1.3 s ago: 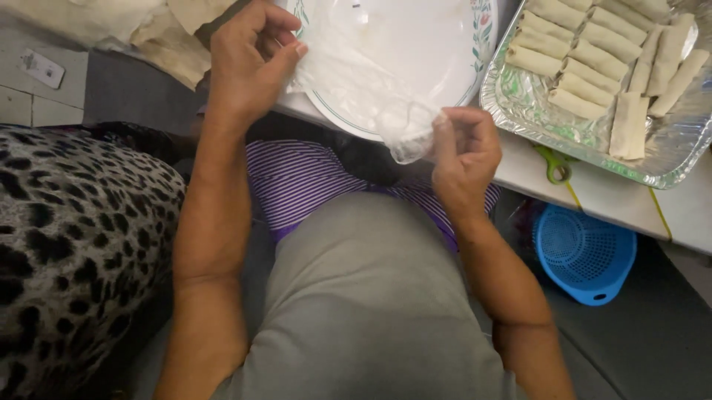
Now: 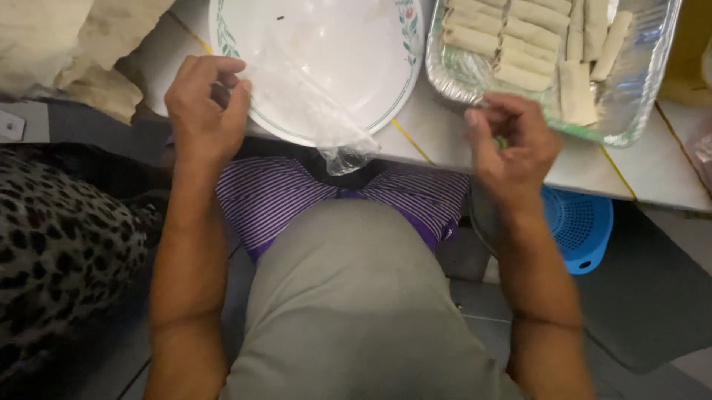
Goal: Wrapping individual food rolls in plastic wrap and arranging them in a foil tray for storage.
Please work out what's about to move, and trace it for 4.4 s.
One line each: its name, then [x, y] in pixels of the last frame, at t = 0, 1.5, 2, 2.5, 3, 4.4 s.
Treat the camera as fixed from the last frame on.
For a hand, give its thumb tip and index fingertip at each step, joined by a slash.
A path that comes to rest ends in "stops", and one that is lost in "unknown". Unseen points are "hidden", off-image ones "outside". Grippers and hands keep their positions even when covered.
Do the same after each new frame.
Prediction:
clear plastic bag: [317, 113] [317, 113] [317, 113] [317, 113] [307, 130] [313, 153]
left hand: [240, 81]/[243, 67] [233, 75]/[215, 55] [264, 108]/[236, 91] [336, 148]/[328, 139] [313, 150]/[309, 144] [295, 168]/[296, 159]

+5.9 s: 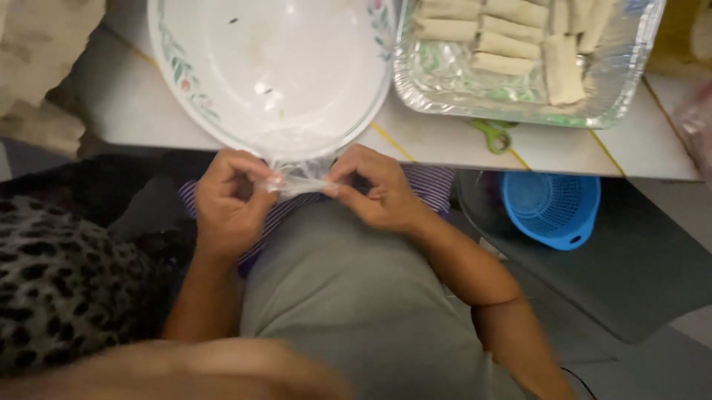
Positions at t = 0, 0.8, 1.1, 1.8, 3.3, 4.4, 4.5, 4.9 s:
clear plastic bag: [298, 167] [335, 168] [357, 179] [466, 179] [566, 154] hidden hidden hidden
foil tray of rolls: [523, 33] [523, 33] [523, 33] [523, 33] [556, 9] outside outside [558, 7]
left hand: [280, 175]/[268, 175] [337, 227]/[330, 187] [360, 225]/[360, 181] [410, 224]/[424, 182] [467, 150]/[491, 133] [496, 94]/[488, 103] [492, 96]/[485, 105] [490, 113]/[482, 118]
right hand: [323, 189]/[325, 183] [345, 195]/[343, 185] [350, 214]/[357, 194] [459, 182]/[473, 167] [553, 161]/[568, 154] [553, 105]/[576, 74] [559, 107]/[590, 74] [598, 135]/[628, 111]

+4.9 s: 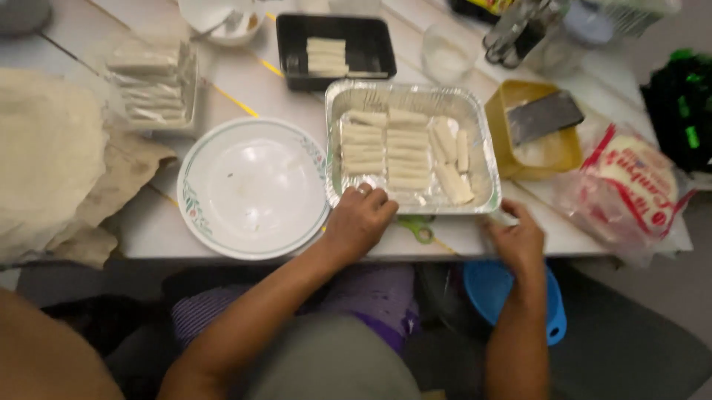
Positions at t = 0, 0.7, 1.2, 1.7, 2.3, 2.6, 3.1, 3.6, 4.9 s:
clear plastic bag: hidden hidden hidden [538, 150] [555, 149] [558, 147] [552, 142] [543, 146] [572, 117]
left hand: [390, 207]/[387, 211] [346, 252]/[343, 258] [337, 252]/[332, 256] [328, 250]/[325, 253] [323, 249]/[318, 249] [316, 248]/[312, 248] [313, 248]/[308, 247] [307, 250]/[305, 248] [301, 249]/[299, 249]
right hand: [486, 221]/[502, 204] [570, 177]/[577, 177] [558, 154]/[579, 150] [557, 145]/[563, 148] [589, 151]/[586, 145] [600, 141]/[598, 144] [591, 147]/[592, 138] [586, 157]/[575, 149] [608, 97]/[611, 98]

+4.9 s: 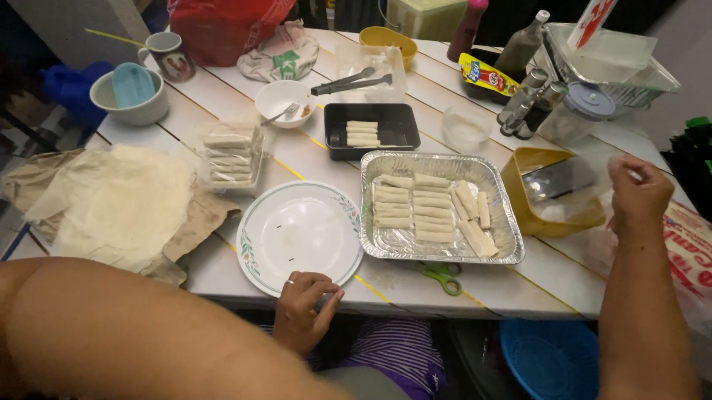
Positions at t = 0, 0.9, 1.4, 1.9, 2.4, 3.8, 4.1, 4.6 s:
clear plastic bag: [584, 178] [378, 272] [350, 269] [358, 291] [307, 267] [311, 253] [314, 259] [312, 263]
left hand: [338, 291]/[336, 291] [371, 302]/[343, 235] [349, 269]/[329, 237] [328, 269]/[334, 261] [274, 242]/[278, 235] [345, 308]/[334, 286] [331, 300]/[330, 292] [311, 281]/[311, 279]
right hand: [614, 160]/[617, 160] [367, 247]/[364, 247] [347, 248]/[356, 253] [330, 258]/[352, 252] [354, 296]/[348, 284] [342, 285]/[350, 295] [336, 293]/[348, 300] [327, 309]/[342, 309]

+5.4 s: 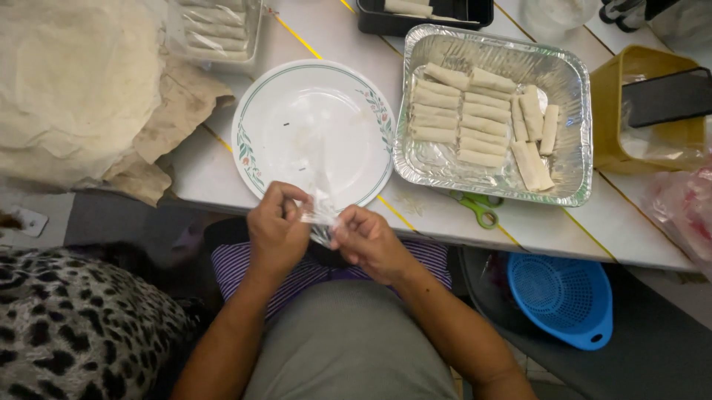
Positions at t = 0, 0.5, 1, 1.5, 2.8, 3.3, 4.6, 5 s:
clear plastic bag: [320, 194] [329, 191] [335, 186] [329, 197] [329, 196] [328, 196] [327, 215] [322, 214]
left hand: [308, 207]/[304, 203] [317, 212]/[318, 212] [313, 201]/[307, 200] [323, 249]/[313, 225] [316, 213]/[310, 221] [313, 212]/[309, 209] [306, 211]/[299, 208] [305, 209]/[296, 205]
right hand: [334, 229]/[335, 226] [341, 213]/[343, 213] [331, 223]/[335, 230] [323, 232]/[350, 237] [330, 215]/[342, 216] [330, 212]/[347, 218] [448, 91]/[452, 76] [440, 80]/[444, 68]

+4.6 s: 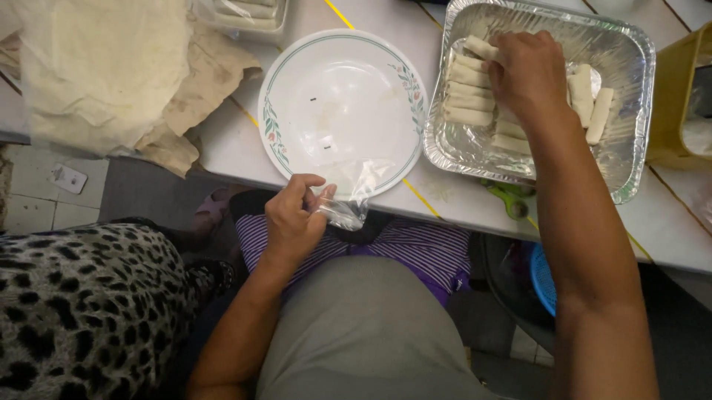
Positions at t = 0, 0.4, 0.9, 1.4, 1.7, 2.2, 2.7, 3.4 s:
clear plastic bag: [350, 194] [346, 194] [336, 188] [286, 154] [277, 159] [278, 153] [292, 144] [307, 158]
uncooked spring roll: [484, 49] [476, 47] [482, 51] [416, 118] [350, 164] [338, 173] [338, 189] [320, 190]
left hand: [330, 190]/[322, 186] [329, 188]/[319, 183] [314, 183]/[305, 181] [263, 162]/[253, 161] [254, 163]/[246, 165] [265, 162]/[251, 161] [282, 164]/[263, 163] [322, 195]/[311, 203]
right hand: [490, 65]/[496, 47] [482, 52]/[488, 38] [490, 58]/[492, 50] [423, 120]/[421, 103] [359, 163]/[357, 158] [350, 178]/[346, 168] [351, 197]/[355, 165] [332, 184]/[352, 145]

